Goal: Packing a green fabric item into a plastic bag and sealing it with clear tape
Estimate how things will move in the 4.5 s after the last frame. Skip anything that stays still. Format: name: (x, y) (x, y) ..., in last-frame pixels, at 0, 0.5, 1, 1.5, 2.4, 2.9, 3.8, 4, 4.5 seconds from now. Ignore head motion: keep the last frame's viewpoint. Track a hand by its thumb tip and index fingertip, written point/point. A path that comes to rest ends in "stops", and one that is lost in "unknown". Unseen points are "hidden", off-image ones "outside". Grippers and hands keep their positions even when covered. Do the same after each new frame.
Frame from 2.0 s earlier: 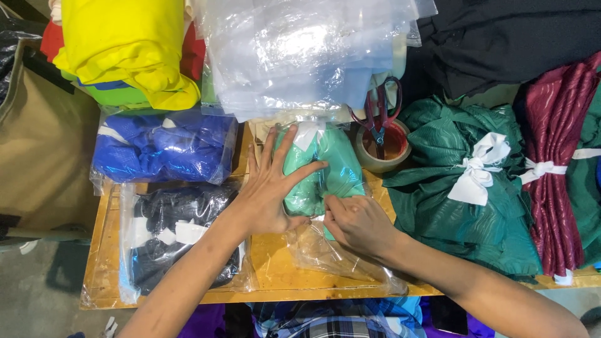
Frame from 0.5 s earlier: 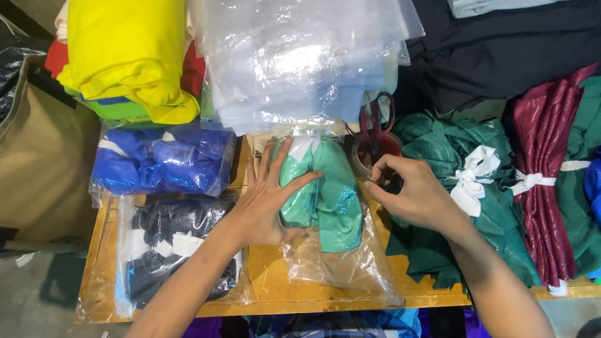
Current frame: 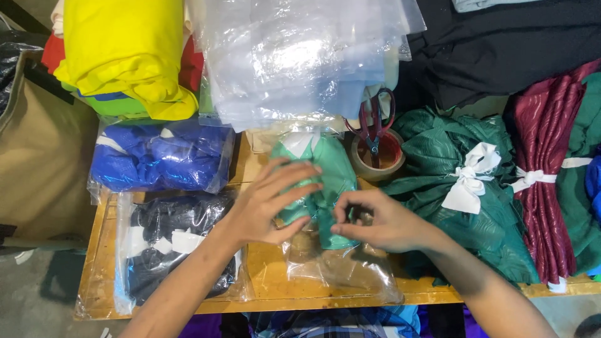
left hand: (312, 218)/(325, 191) (317, 220)/(324, 212) (315, 218)/(311, 220) (309, 212)/(316, 201) (308, 212)/(309, 209) (307, 215)/(312, 205) (301, 230)/(322, 191) (300, 231)/(325, 190) (303, 234)/(326, 188)
right hand: (335, 231)/(334, 227) (319, 243)/(321, 239) (325, 222)/(328, 219) (352, 197)/(349, 196) (383, 167)/(387, 158) (380, 165)/(383, 165) (318, 233)/(312, 216) (322, 236)/(312, 219) (306, 245)/(310, 212)

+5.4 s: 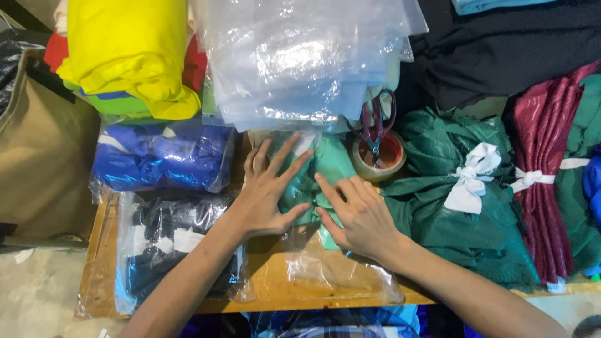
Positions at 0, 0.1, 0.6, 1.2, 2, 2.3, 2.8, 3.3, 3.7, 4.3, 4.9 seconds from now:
clear plastic bag: (326, 215) (327, 215) (326, 214) (326, 214) (324, 214) (324, 214) (324, 214) (322, 212) (320, 213) (314, 210) (313, 205)
left hand: (309, 209)/(314, 153) (307, 209)/(314, 153) (304, 206)/(314, 151) (309, 204)/(324, 166) (322, 178)/(310, 160) (319, 173)/(311, 159) (311, 162)/(315, 154) (324, 322)/(337, 259) (298, 275)/(315, 260) (286, 280)/(295, 279) (289, 257)/(282, 256)
right hand: (320, 211)/(317, 181) (318, 210)/(316, 174) (314, 224)/(320, 193) (349, 285)/(343, 261) (358, 293)/(347, 278) (361, 295)/(346, 274) (359, 296)/(350, 277) (360, 290)/(354, 279) (357, 289)/(344, 281) (358, 283)/(353, 273) (371, 253)/(369, 237)

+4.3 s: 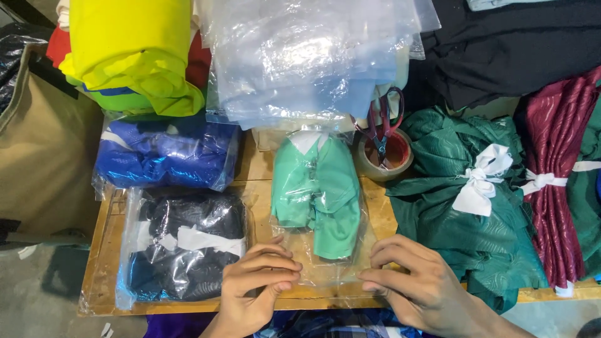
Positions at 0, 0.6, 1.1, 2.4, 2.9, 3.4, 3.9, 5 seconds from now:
left hand: (291, 281)/(300, 279) (294, 258)/(288, 257) (293, 293)/(291, 298) (335, 334)/(314, 337) (304, 226)/(264, 188) (344, 324)/(355, 266) (343, 289)/(357, 282) (360, 304)/(370, 286)
right hand: (365, 285)/(359, 274) (378, 255)/(377, 239) (365, 328)/(367, 306) (337, 237)/(333, 180) (339, 216)/(362, 166) (355, 263)/(350, 246) (350, 303)/(354, 308) (364, 302)/(364, 309)

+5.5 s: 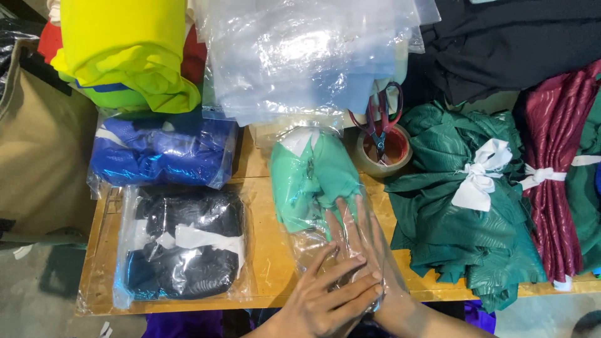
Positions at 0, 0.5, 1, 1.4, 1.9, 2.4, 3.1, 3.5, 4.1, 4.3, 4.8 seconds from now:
mint green fabric bundle: (316, 180) (312, 176) (311, 173) (312, 173) (309, 171) (310, 165) (302, 159) (308, 164) (306, 163) (309, 165) (311, 167)
left hand: (376, 304)/(383, 289) (371, 306)/(383, 293) (376, 308)/(393, 297) (384, 310)/(400, 287) (350, 201)/(376, 171) (362, 194)/(360, 201) (363, 197)/(373, 202) (355, 201)/(361, 204) (364, 199)/(365, 210) (365, 217)/(367, 215) (365, 228)/(377, 210)
right hand: (328, 248)/(327, 210) (313, 232)/(320, 190) (299, 229)/(312, 181) (301, 224)/(310, 183) (309, 232)/(315, 213) (330, 227)/(338, 228) (321, 224)/(326, 232) (319, 237)/(329, 236) (327, 231)/(334, 233) (314, 244)/(322, 232) (363, 327)/(344, 282)

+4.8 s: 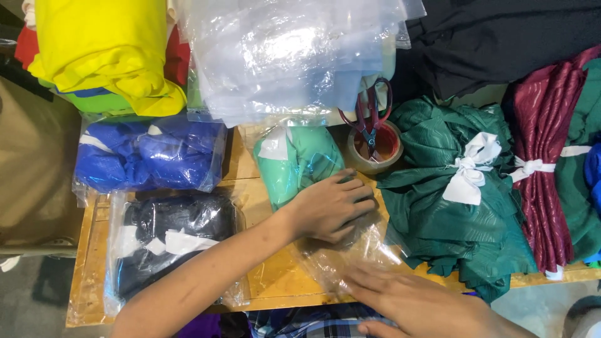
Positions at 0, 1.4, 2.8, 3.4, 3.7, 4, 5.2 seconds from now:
left hand: (358, 227)/(370, 209) (321, 264)/(333, 220) (319, 264)/(327, 230) (320, 262)/(330, 228) (320, 261)/(329, 230) (317, 265)/(323, 232) (320, 259)/(333, 223)
right hand: (358, 328)/(339, 283) (319, 200)/(306, 165) (306, 193)/(298, 174) (307, 175)/(294, 171) (307, 169)/(299, 173) (306, 168)/(304, 179) (304, 175)/(295, 172)

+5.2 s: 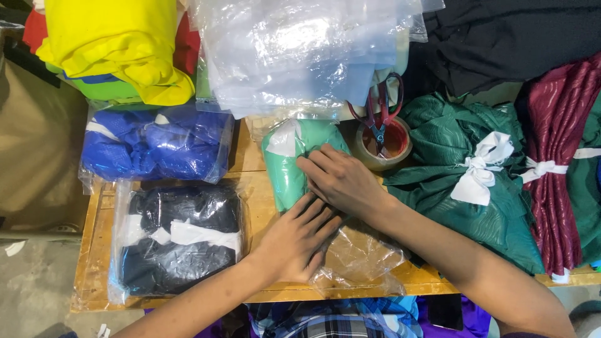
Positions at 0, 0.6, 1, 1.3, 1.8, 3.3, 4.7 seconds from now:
left hand: (326, 254)/(340, 218) (326, 253)/(339, 222) (320, 254)/(343, 215) (306, 257)/(334, 229) (306, 292)/(304, 257) (290, 312)/(304, 297) (277, 277)/(298, 276)
right hand: (313, 169)/(304, 165) (314, 182)/(316, 179) (355, 209)/(335, 189) (369, 235)/(348, 219) (388, 255)/(366, 243) (383, 271)/(373, 255) (393, 271)/(382, 262)

